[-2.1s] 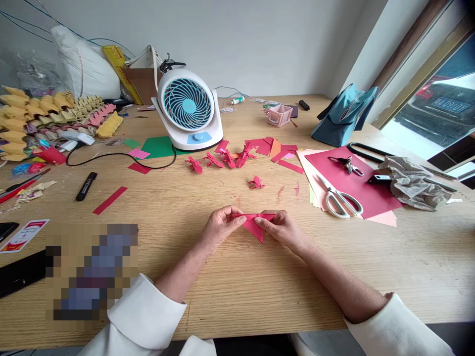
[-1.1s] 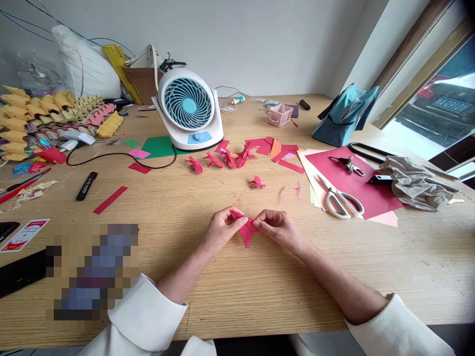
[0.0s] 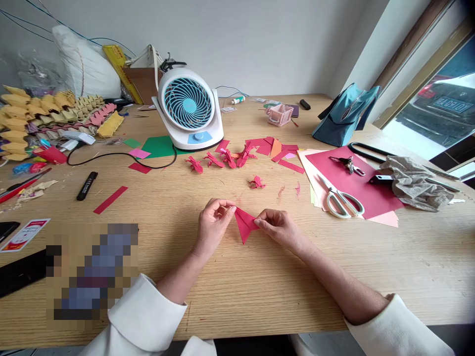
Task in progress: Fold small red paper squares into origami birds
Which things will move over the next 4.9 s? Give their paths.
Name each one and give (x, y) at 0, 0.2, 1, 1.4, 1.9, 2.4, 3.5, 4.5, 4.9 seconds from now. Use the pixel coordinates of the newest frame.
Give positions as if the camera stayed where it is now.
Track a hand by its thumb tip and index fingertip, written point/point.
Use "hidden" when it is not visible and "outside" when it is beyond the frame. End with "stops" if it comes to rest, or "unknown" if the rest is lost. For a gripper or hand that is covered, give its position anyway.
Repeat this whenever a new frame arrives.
left hand: (235, 207)/(234, 208) (235, 208)/(234, 208) (244, 217)/(244, 208) (250, 222)/(252, 216) (240, 216)/(235, 224) (239, 216)/(234, 225) (238, 225)/(245, 227) (245, 239)/(255, 229) (243, 233)/(255, 226)
right hand: (254, 219)/(260, 228) (254, 219)/(260, 228) (254, 222)/(257, 231) (255, 222)/(258, 229) (258, 221)/(255, 221) (254, 231)/(244, 228) (253, 232)/(249, 230) (265, 216)/(261, 220) (258, 226)/(256, 223)

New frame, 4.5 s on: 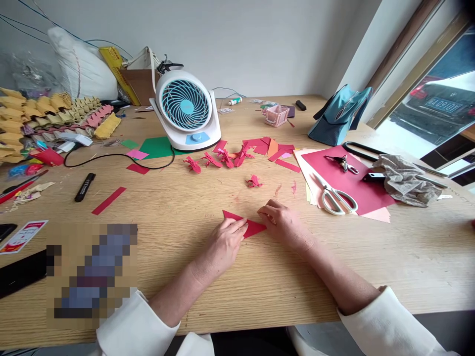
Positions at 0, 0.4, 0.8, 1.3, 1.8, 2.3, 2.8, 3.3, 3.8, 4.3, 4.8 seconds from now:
left hand: (243, 236)/(252, 226) (241, 231)/(252, 223) (249, 228)/(244, 219) (248, 226)/(245, 226) (251, 227)/(246, 232) (249, 219)/(246, 224) (250, 221)/(244, 227) stops
right hand: (262, 213)/(259, 218) (256, 223)/(254, 221) (256, 225)/(255, 220) (256, 222)/(258, 224) (255, 224)/(255, 226) (253, 221)/(256, 220) (254, 216)/(258, 225) (249, 227)/(259, 230) (250, 226)/(256, 229) (249, 223)/(252, 225) (251, 221)/(259, 226)

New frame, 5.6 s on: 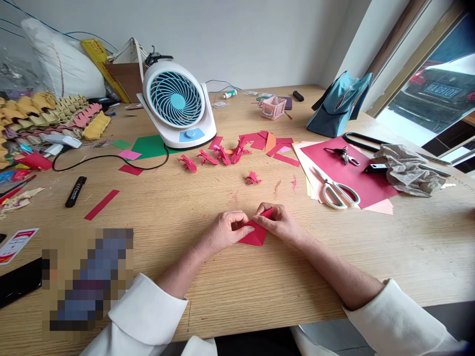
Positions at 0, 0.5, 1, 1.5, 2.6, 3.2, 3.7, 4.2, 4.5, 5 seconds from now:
red paper folded into a triangle: (255, 230) (254, 231) (254, 228) (254, 230) (254, 226) (251, 215) (248, 213) (249, 220) stops
left hand: (252, 228)/(243, 232) (252, 232)/(240, 235) (250, 232)/(237, 233) (250, 225)/(237, 235) (247, 220)/(245, 227) (238, 206)/(236, 211) (233, 203)/(231, 209) (241, 212)/(237, 218) (240, 211)/(238, 219) (238, 214)/(241, 213)
right hand: (251, 220)/(259, 222) (250, 222)/(258, 223) (250, 225)/(255, 226) (249, 224)/(259, 226) (255, 211)/(262, 216) (261, 204)/(266, 210) (259, 205)/(262, 209) (256, 209)/(260, 215) (258, 207)/(261, 212) (261, 210)/(265, 216)

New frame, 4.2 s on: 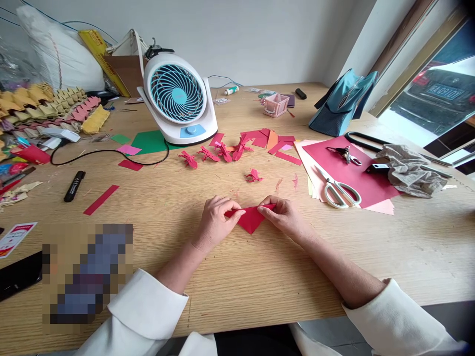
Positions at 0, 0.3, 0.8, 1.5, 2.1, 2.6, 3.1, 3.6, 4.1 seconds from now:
left hand: (242, 210)/(238, 215) (241, 209)/(239, 217) (238, 212)/(242, 210) (242, 222)/(250, 219) (242, 224)/(250, 219) (242, 224)/(250, 219) (242, 224)/(249, 219) (243, 225)/(252, 215) (243, 224)/(251, 215)
right hand: (257, 207)/(261, 213) (259, 205)/(262, 209) (263, 208)/(266, 214) (261, 211)/(267, 215) (260, 218)/(255, 219) (257, 225)/(252, 227) (258, 229)/(252, 232) stops

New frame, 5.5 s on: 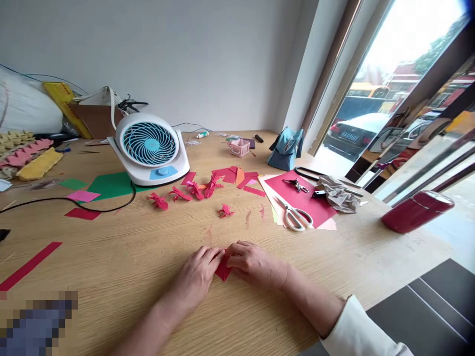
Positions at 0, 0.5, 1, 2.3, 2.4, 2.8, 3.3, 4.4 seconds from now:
left hand: (212, 265)/(228, 252) (208, 267)/(226, 254) (214, 269)/(229, 254) (214, 269)/(231, 259) (215, 270)/(231, 260) (215, 273)/(229, 267) (213, 279)/(232, 268) (220, 285)/(228, 285)
right hand: (232, 270)/(229, 271) (232, 270)/(230, 271) (237, 265)/(229, 271) (247, 258)/(237, 272) (248, 257)/(239, 272) (247, 256)/(241, 268) (240, 260)/(230, 266) (233, 262)/(227, 262)

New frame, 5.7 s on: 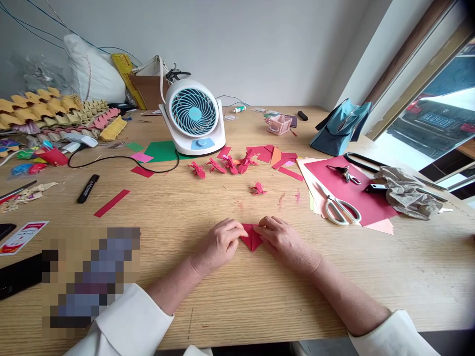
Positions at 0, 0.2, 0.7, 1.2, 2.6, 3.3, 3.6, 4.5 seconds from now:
left hand: (233, 235)/(248, 238) (236, 228)/(242, 219) (246, 235)/(239, 220) (246, 233)/(237, 229) (248, 229)/(246, 230) (245, 226)/(245, 229) (244, 229)/(244, 231) (243, 228)/(243, 234)

